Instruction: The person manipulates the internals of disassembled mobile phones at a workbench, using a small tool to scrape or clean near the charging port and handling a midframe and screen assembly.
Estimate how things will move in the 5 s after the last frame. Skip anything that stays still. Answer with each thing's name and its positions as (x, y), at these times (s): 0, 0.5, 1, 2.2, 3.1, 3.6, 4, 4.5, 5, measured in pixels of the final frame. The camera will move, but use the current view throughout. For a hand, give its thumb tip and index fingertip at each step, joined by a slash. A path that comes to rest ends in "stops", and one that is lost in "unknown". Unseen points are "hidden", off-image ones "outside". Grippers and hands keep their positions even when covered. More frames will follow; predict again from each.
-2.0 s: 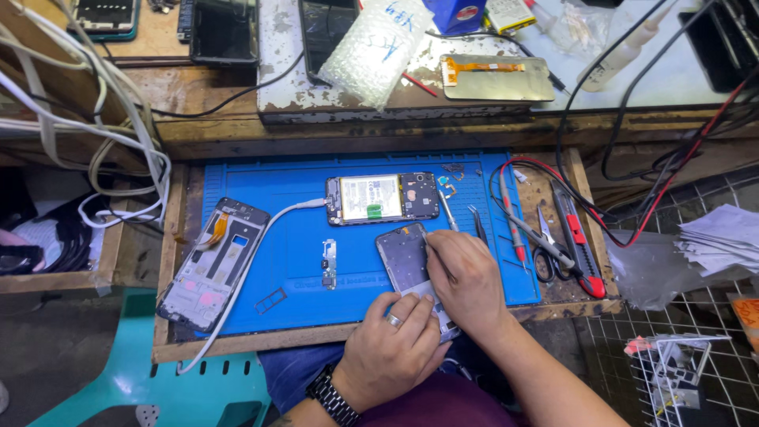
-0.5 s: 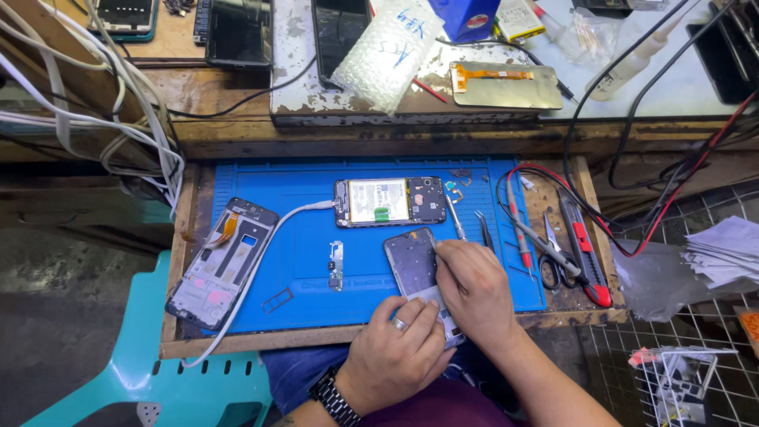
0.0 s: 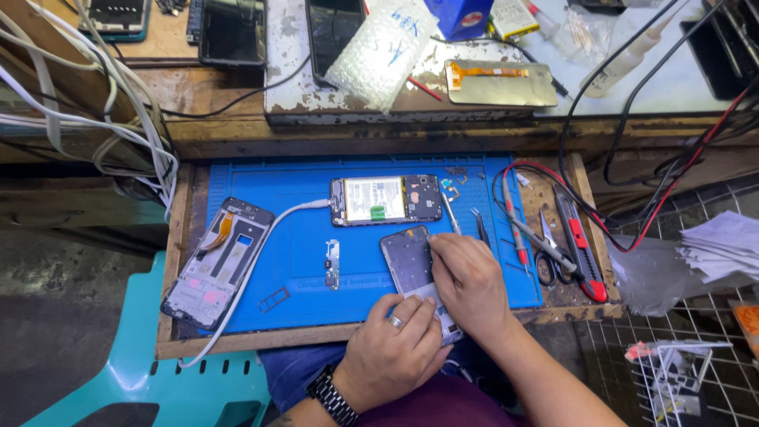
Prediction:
thin scraping tool with brown handle: (445, 263) (451, 267) (445, 265) (436, 241) (497, 299) (475, 325) (474, 324) (470, 320) (475, 331)
right hand: (435, 255)/(432, 240) (439, 258)/(439, 244) (439, 264)/(431, 246) (426, 230)/(425, 218) (477, 280)/(478, 261) (462, 315)/(464, 301) (460, 310)/(462, 295) (457, 305)/(458, 289) (460, 315)/(463, 301)

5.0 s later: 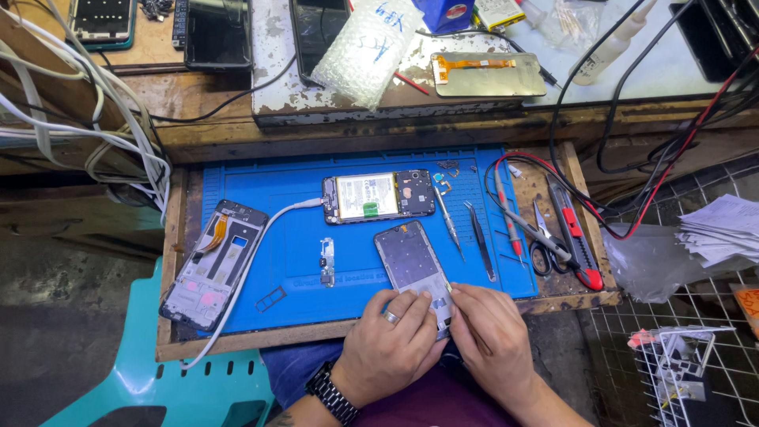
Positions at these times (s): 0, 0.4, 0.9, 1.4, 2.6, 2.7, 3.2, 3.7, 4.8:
thin scraping tool with brown handle: (468, 324) (466, 317) (458, 296) (473, 337) (479, 346) (484, 353) (482, 352) (481, 351) (494, 362)
right hand: (454, 308)/(455, 294) (451, 302)/(452, 288) (443, 284)/(445, 271) (456, 320)/(458, 306) (464, 327)/(465, 309) (468, 336)/(470, 318) (468, 337)/(469, 319) (467, 333)/(467, 314) (479, 343)/(483, 325)

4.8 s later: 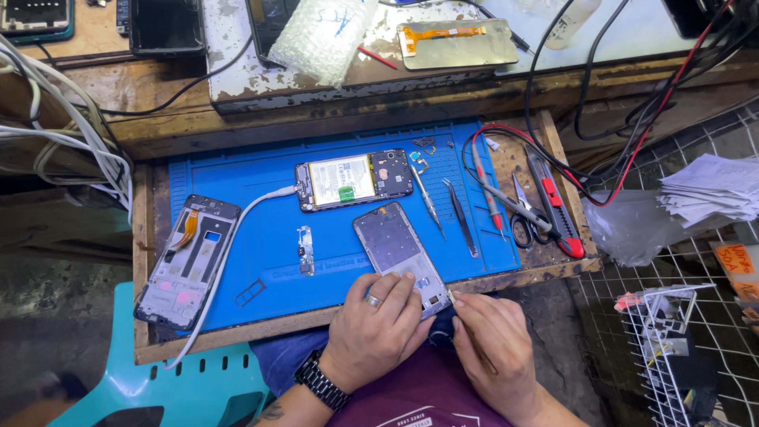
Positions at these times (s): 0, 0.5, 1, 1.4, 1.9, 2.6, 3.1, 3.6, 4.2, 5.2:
thin scraping tool with brown handle: (472, 337) (470, 338) (470, 337) (467, 335) (465, 331) (461, 319) (456, 311) (457, 314) (452, 305) (439, 279)
right hand: (456, 319)/(459, 301) (456, 321)/(457, 305) (453, 317)/(454, 302) (452, 316)/(453, 300) (449, 313)/(450, 297) (446, 303)/(446, 287) (440, 296)/(440, 281) (440, 301)/(441, 286) (434, 291)/(434, 275) (426, 269)/(425, 253)

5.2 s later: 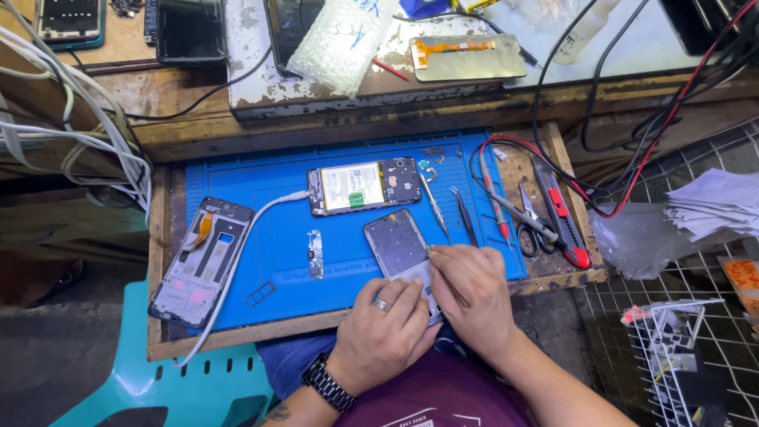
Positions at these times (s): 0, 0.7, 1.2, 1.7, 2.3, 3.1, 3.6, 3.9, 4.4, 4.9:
thin scraping tool with brown handle: (447, 281) (480, 332) (474, 331) (470, 323) (469, 314) (486, 331) (465, 321) (459, 306) (448, 283) (447, 279)
right hand: (434, 271)/(434, 255) (461, 315)/(460, 301) (458, 312)/(457, 297) (455, 310)/(455, 292) (452, 300)/(453, 284) (464, 308)/(471, 303) (452, 313)/(455, 304) (448, 308)/(452, 299) (441, 297)/(442, 284) (444, 297)/(445, 288)

